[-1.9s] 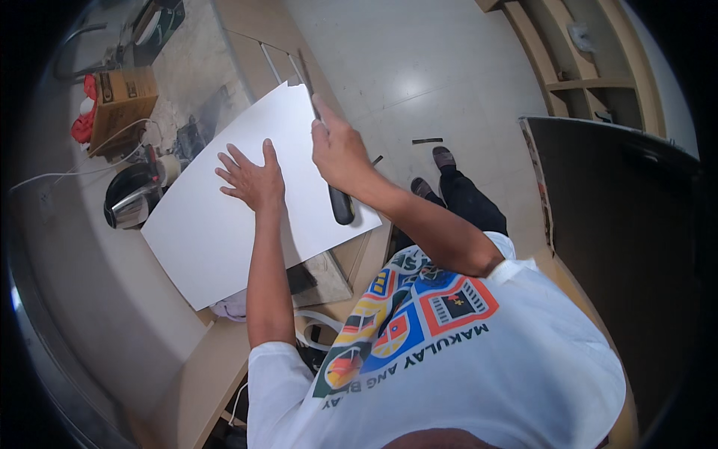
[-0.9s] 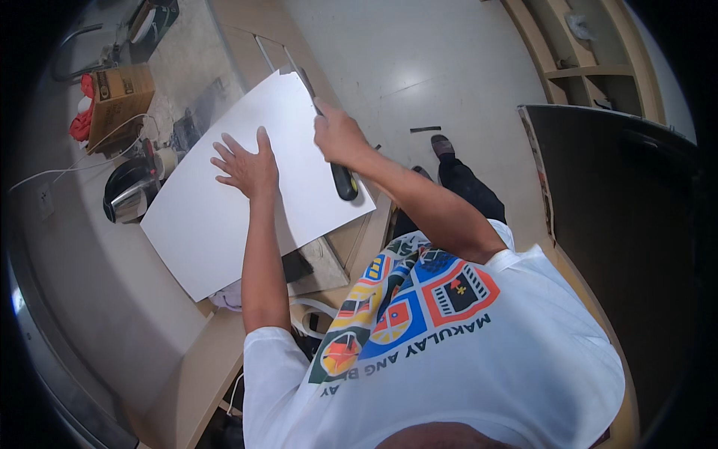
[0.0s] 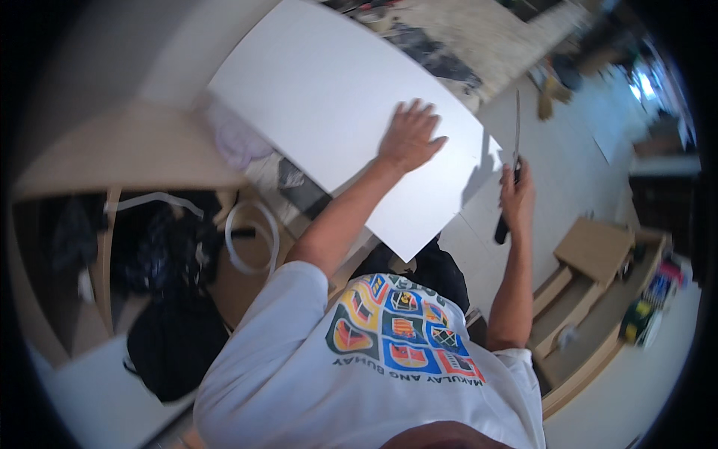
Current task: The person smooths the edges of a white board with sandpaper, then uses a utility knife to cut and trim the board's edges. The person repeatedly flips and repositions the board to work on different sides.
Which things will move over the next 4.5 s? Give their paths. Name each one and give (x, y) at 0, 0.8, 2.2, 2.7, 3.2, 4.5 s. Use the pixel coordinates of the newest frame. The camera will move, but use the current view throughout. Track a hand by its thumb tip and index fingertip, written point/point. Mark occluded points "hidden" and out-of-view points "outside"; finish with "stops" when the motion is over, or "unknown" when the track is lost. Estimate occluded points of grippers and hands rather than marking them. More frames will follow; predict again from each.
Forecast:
metal file with black and yellow handle: (516, 168) (452, 67) stops
small dark piece of sandpaper: (289, 174) (277, 179) (432, 253) (414, 243) (481, 157) (430, 210)
left hand: (443, 141)/(435, 116) (287, 180)/(271, 173) (388, 174)/(377, 146) unknown
right hand: (504, 169)/(513, 159) (477, 129)/(474, 122) (427, 249)/(428, 247) (411, 235)/(435, 233) (477, 156)/(493, 164) (425, 198)/(456, 196)

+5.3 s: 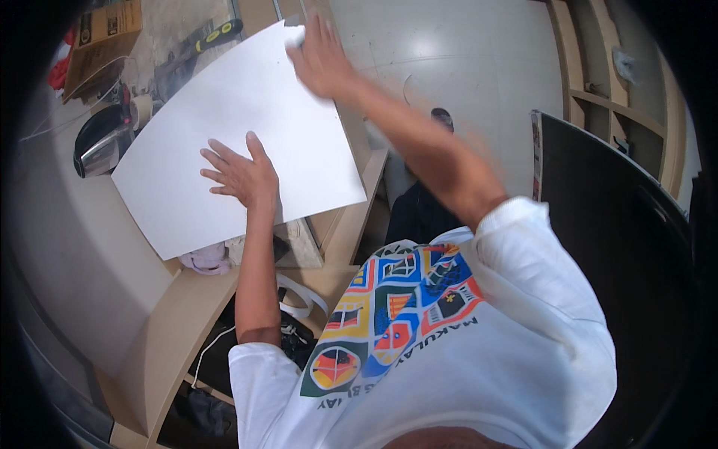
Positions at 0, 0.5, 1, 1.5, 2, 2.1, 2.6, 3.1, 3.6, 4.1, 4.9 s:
small dark piece of sandpaper: (301, 42) (300, 18) hidden hidden hidden hidden hidden hidden (334, 131) (321, 103) (295, 23)
right hand: (292, 63)/(320, 25) (293, 39)/(319, 11) (297, 23)/(312, 7) (312, 44)/(317, 22) (327, 104)/(346, 68) (310, 74)/(327, 38) (310, 54)/(322, 37) (309, 81)/(326, 54) (317, 129)/(342, 92) (301, 93)/(330, 58) (290, 44)/(314, 16)

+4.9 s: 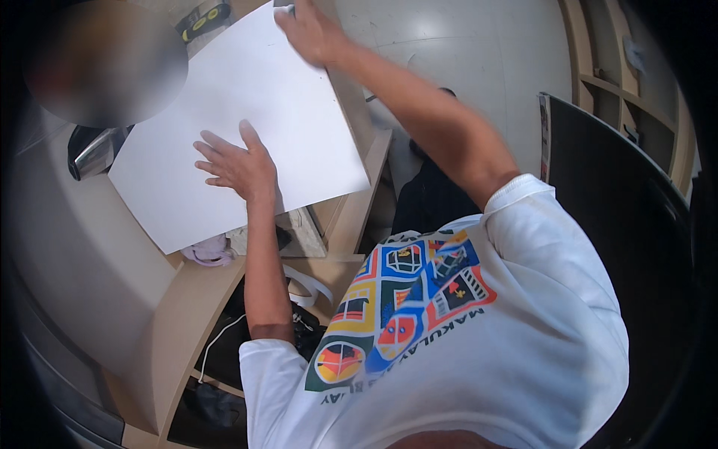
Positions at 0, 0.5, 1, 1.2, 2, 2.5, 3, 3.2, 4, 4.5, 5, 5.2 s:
small dark piece of sandpaper: (286, 6) (308, 53) (330, 105) (354, 101) (437, 97) (477, 99) (525, 26) outside (471, 8) outside outside outside
right hand: (281, 28)/outside (282, 30)/(300, 9) (313, 104)/(328, 61) (279, 13)/outside (324, 100)/(335, 61) (475, 88)/(479, 70) (519, 21)/(519, 17) outside (461, 3)/outside outside outside outside

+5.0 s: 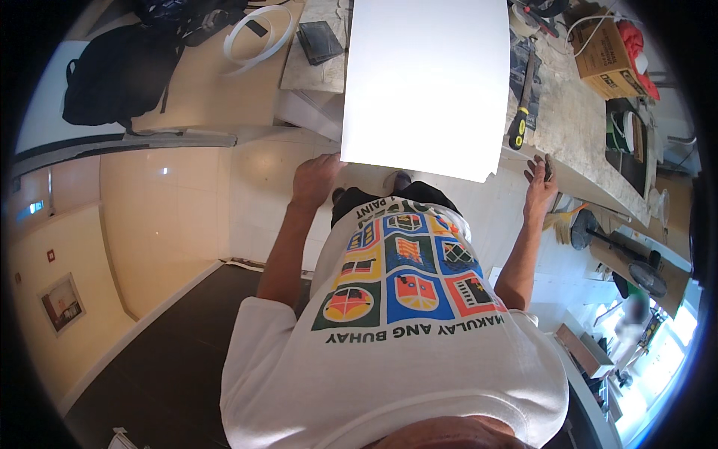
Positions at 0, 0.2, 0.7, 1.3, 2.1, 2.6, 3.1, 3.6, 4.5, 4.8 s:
metal file with black and yellow handle: (525, 99) (525, 99) (525, 99) (525, 99) (525, 99) (525, 99) (526, 99) (394, 191) (361, 187) (354, 190)
small dark piece of sandpaper: (546, 168) (550, 160) (539, 155) (546, 128) (542, 108) (544, 115) (527, 111) (494, 105) hidden hidden
left hand: (341, 165)/(340, 156) (338, 165)/(336, 154) (337, 158)/(338, 157) (340, 162)/(332, 158) (347, 169)/(332, 161) (355, 168)/(329, 149) (345, 171)/(329, 154) (371, 101)/(366, 103) (403, 112)/(391, 115) (402, 115)/(392, 116)
right hand: (541, 162)/(544, 156) (545, 152)/(547, 146) (544, 146)/(542, 137) (540, 121)/(537, 114) (533, 108)/(546, 95) (540, 112)/(549, 107) (521, 98)/(530, 99) (414, 211)/(409, 173) (376, 193)/(369, 162) (368, 193)/(365, 163)

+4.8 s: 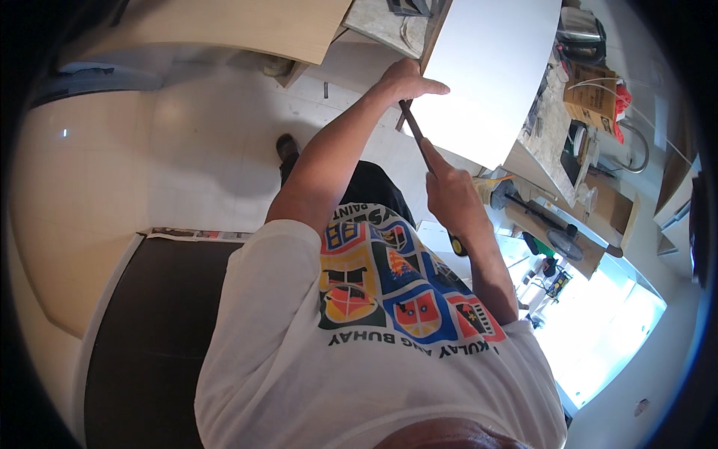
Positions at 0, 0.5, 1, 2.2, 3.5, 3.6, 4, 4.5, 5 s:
metal file with black and yellow handle: (434, 174) (414, 169) (429, 183) (471, 186) (464, 158) (463, 156) (441, 132) (456, 138) (515, 106)
left hand: (444, 95)/(420, 87) (444, 94)/(422, 81) (445, 97)/(421, 83) (383, 85)/(372, 83) (426, 106)/(423, 103) (427, 106)/(423, 104) (423, 104)/(423, 102) (430, 103)/(419, 95) (415, 116)/(393, 104)
right hand: (429, 174)/(424, 141) (414, 179)/(407, 147) (429, 187)/(423, 152) (471, 199)/(472, 156) (476, 132)/(454, 118) (476, 135)/(454, 120) (447, 116)/(424, 104) (460, 118)/(439, 106) (511, 102)/(510, 84)

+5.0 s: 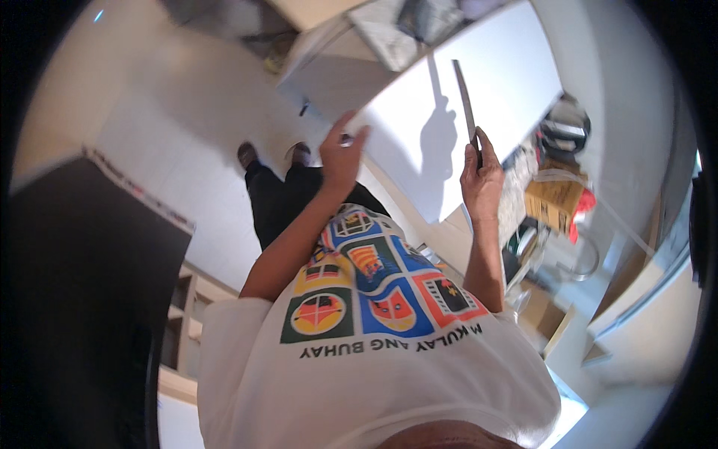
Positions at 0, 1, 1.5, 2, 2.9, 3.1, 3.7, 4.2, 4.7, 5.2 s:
white laminated board: (460, 103) (458, 107) (466, 115) (521, 150) (484, 164) (503, 167) (548, 180) (549, 195) (535, 236) (540, 234)
metal file with black and yellow handle: (475, 140) (455, 207) (386, 192) (430, 232) (399, 231) (412, 239) (447, 256) (451, 263) (433, 342) (435, 352)
left hand: (368, 132)/(352, 114) (345, 130)/(335, 119) (366, 157)/(364, 153) (440, 215)/(447, 195) (387, 218)/(396, 211) (412, 229)/(416, 223) (494, 272)/(517, 279) (501, 281)/(511, 302) (477, 332)/(507, 304) (473, 335)/(501, 312)
right hand: (471, 149)/(476, 133) (442, 192)/(461, 181) (379, 185)/(414, 175) (429, 217)/(463, 220) (391, 223)/(424, 222) (401, 230)/(432, 228) (446, 236)/(457, 240) (469, 251)/(466, 246) (442, 335)/(444, 348) (428, 341)/(450, 356)

